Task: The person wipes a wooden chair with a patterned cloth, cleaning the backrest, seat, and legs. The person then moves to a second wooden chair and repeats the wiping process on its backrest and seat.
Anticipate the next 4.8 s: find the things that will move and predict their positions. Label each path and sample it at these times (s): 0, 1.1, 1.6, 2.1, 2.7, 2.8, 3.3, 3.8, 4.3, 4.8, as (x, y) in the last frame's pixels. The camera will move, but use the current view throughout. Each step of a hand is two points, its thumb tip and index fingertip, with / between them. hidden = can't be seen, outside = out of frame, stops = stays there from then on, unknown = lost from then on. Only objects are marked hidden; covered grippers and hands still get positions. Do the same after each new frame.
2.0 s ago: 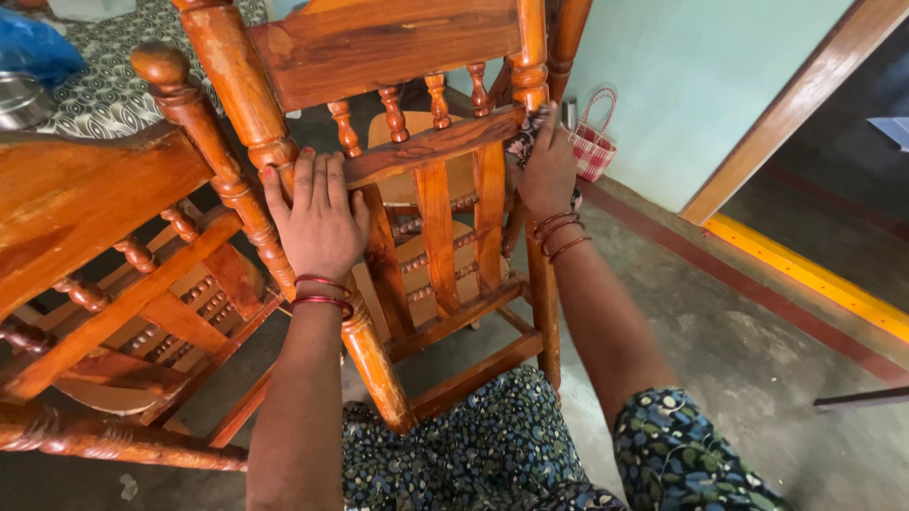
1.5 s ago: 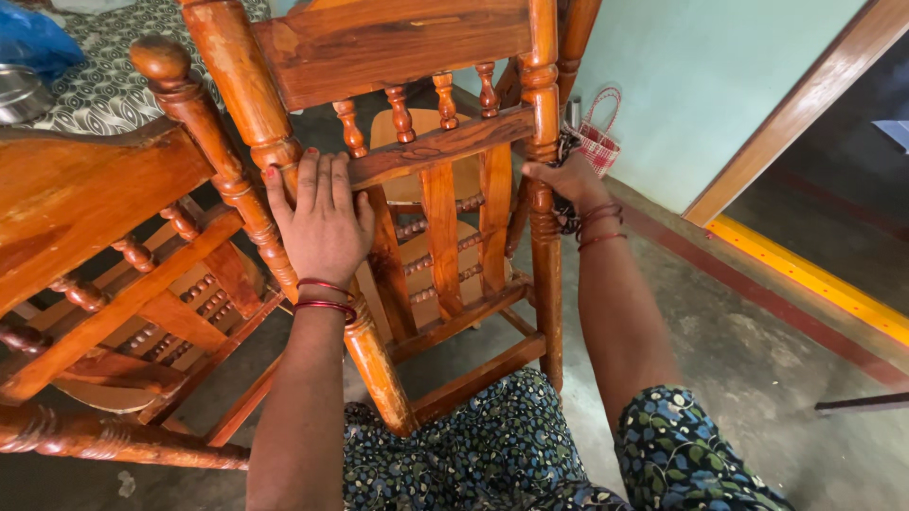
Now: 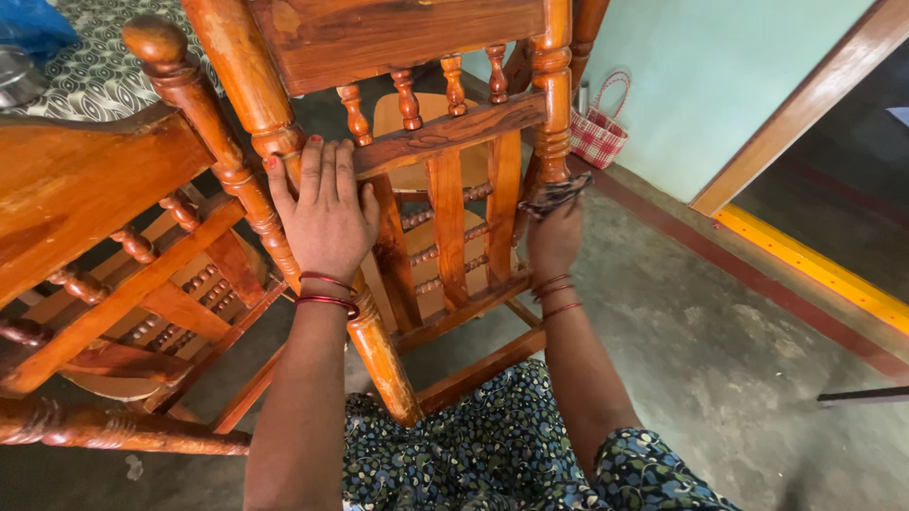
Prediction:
dark patterned cloth: (554, 194) (564, 295) (573, 280) (569, 360) (580, 349) (580, 323) (443, 363) (427, 317) (369, 337) (356, 251)
polished wooden chair: (445, 196) (452, 204) (454, 206) (466, 221) (446, 221) (454, 223) (442, 231) (442, 209) stops
left hand: (366, 184)/(340, 142) (372, 180)/(340, 141) (351, 185)/(336, 150) (366, 188)/(376, 174) (337, 192)/(308, 157) (345, 200)/(313, 158) (350, 219)/(315, 209) (351, 231)/(327, 214) (347, 238)/(328, 212) (350, 241)/(331, 216)
right hand: (537, 202)/(572, 190) (548, 302)/(562, 286) (558, 306)/(577, 282) (546, 379)/(570, 363) (599, 321)/(580, 334) (591, 306)/(572, 316) (454, 376)/(448, 357) (441, 331)/(441, 319) (371, 366)/(353, 346) (356, 296)/(347, 263)

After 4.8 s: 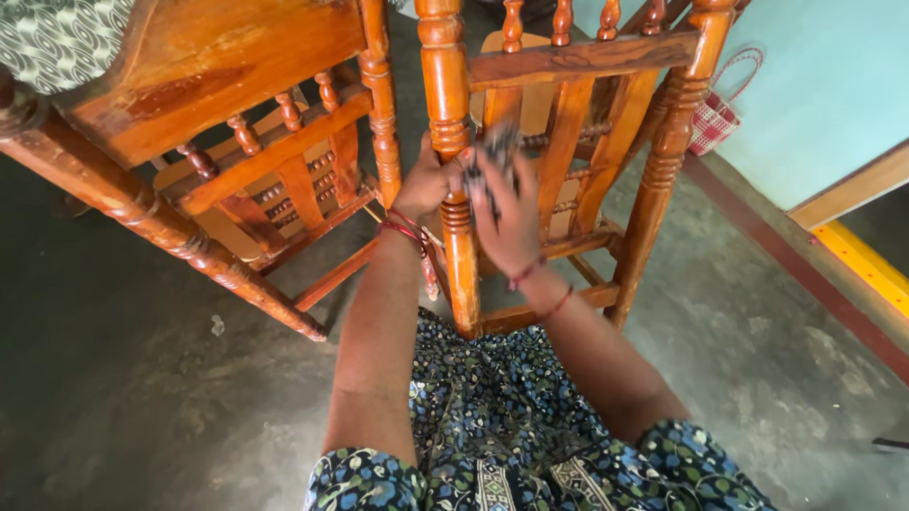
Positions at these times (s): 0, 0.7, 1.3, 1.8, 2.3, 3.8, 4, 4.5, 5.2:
dark patterned cloth: (490, 153) (460, 210) outside outside outside outside outside (605, 42) (584, 27)
left hand: (470, 153)/(454, 127) (385, 121)/(441, 121) (448, 43)/(433, 49) (490, 57)/(438, 49) (483, 58)/(434, 51) stops
right hand: (478, 197)/(480, 162) (461, 242)/(447, 215) outside outside outside (659, 24)/outside (540, 22)/outside (611, 75)/(605, 52) (590, 35)/(595, 9)

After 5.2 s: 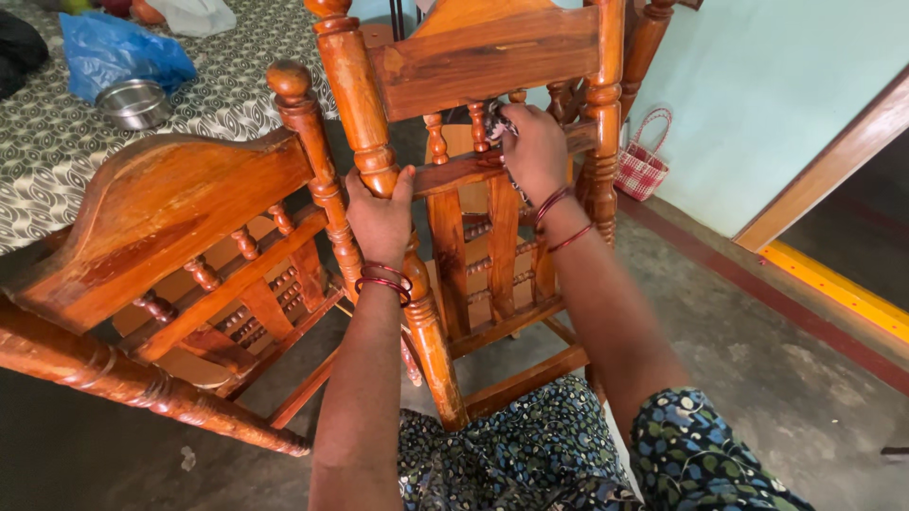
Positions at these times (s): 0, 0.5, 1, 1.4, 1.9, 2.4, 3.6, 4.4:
dark patterned cloth: (497, 128) (492, 143) (508, 158) (511, 115) (520, 122) (554, 97) (494, 115) (446, 139)
right hand: (504, 134)/(503, 114) (503, 161)/(493, 137) (511, 123)/(514, 138) (502, 134)/(513, 98) (525, 143)/(527, 130) (548, 119)/(552, 94) (475, 144)/(495, 129) (459, 160)/(448, 129)

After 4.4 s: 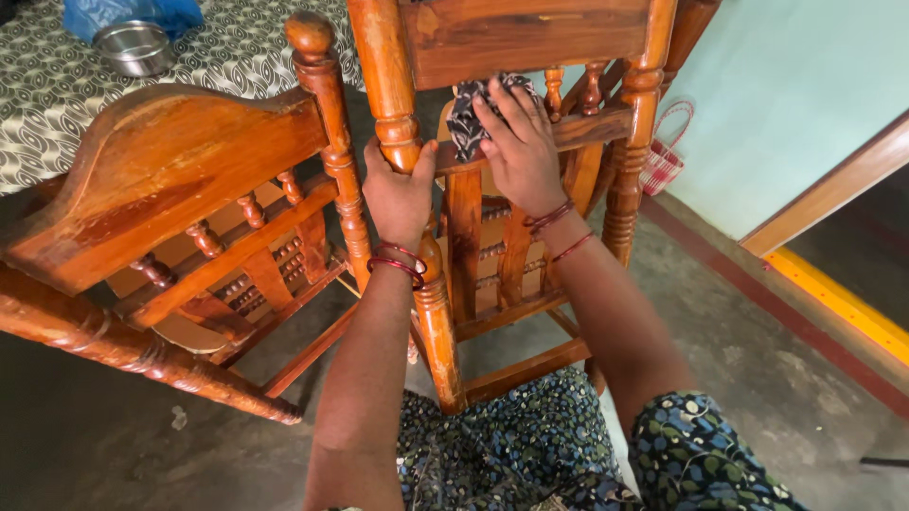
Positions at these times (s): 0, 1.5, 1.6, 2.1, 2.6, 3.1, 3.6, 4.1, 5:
dark patterned cloth: (476, 114) (555, 288) (559, 285) (514, 209) (502, 210) (495, 228) (484, 254) (553, 237) (539, 235)
left hand: (432, 144)/(386, 135) (431, 149)/(373, 139) (431, 152)/(370, 135) (439, 189)/(439, 140) (442, 189)/(440, 136) (464, 197)/(439, 138) (478, 201)/(441, 140) (475, 196)/(438, 139) (476, 192)/(439, 139)
right hand: (488, 138)/(479, 103) (555, 296)/(561, 271) (561, 285)/(565, 265) (507, 237)/(516, 204) (506, 247)/(508, 216) (493, 239)/(493, 207) (491, 276)/(486, 243) (556, 234)/(575, 216) (537, 266)/(541, 237)

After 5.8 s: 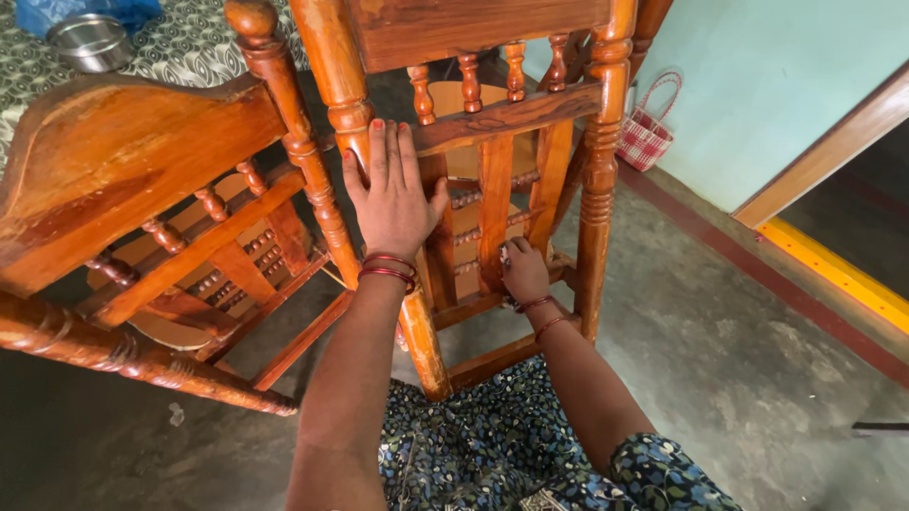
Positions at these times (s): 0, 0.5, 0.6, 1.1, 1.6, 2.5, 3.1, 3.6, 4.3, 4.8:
dark patterned cloth: (506, 258) (521, 234) (517, 197) (487, 286) (461, 279) (445, 281) (493, 309) (526, 272) (511, 100) (476, 38)
right hand: (507, 262)/(506, 243) (509, 229)/(542, 213) (500, 211)/(529, 192) (493, 310)/(487, 289) (468, 282)/(461, 262) (450, 314)/(434, 292) (512, 307)/(497, 300) (528, 268)/(534, 262) (515, 144)/(519, 107) (484, 90)/(488, 46)

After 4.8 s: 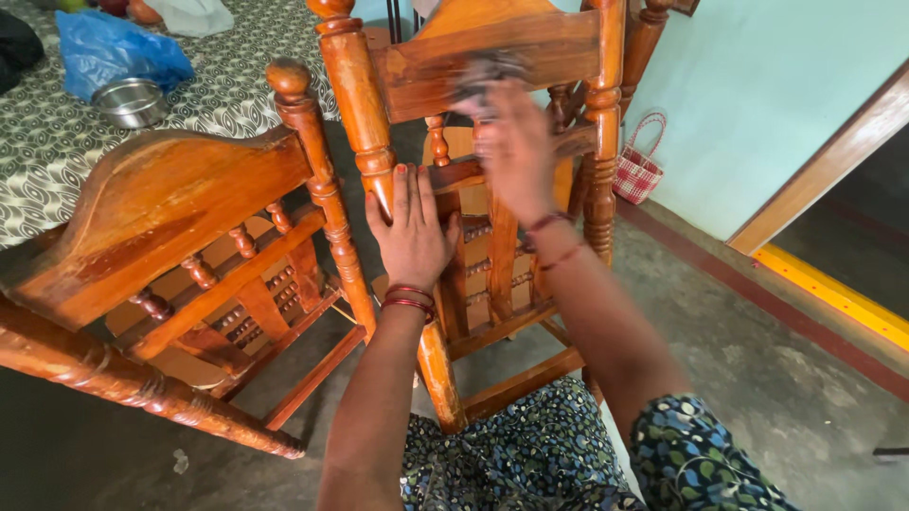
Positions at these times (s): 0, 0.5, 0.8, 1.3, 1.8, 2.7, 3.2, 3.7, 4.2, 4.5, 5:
dark patterned cloth: (486, 85) outside outside (600, 69) (590, 243) (274, 18) (318, 2) (355, 134) (447, 20) (574, 37) (671, 54)
polished wooden chair: (503, 220) (502, 222) (504, 221) (504, 222) (505, 224) (496, 230) (487, 231) (502, 228) (509, 261) (509, 261) (548, 303)
left hand: (455, 213)/(418, 169) (454, 215)/(419, 173) (453, 214)/(419, 172) (452, 214)/(416, 170) (451, 217)/(418, 173) (428, 214)/(357, 187) (432, 220)/(363, 191) (422, 219)/(362, 190) (436, 255)/(371, 224) (442, 266)/(387, 237) (478, 265)/(434, 241)
right hand: (493, 130)/(496, 92) outside outside (594, 106)/(602, 78) (587, 263)/(591, 246) (294, 53)/(284, 22) outside (362, 164)/(346, 136) (460, 27)/outside (585, 22)/(588, 6) (670, 69)/(691, 43)

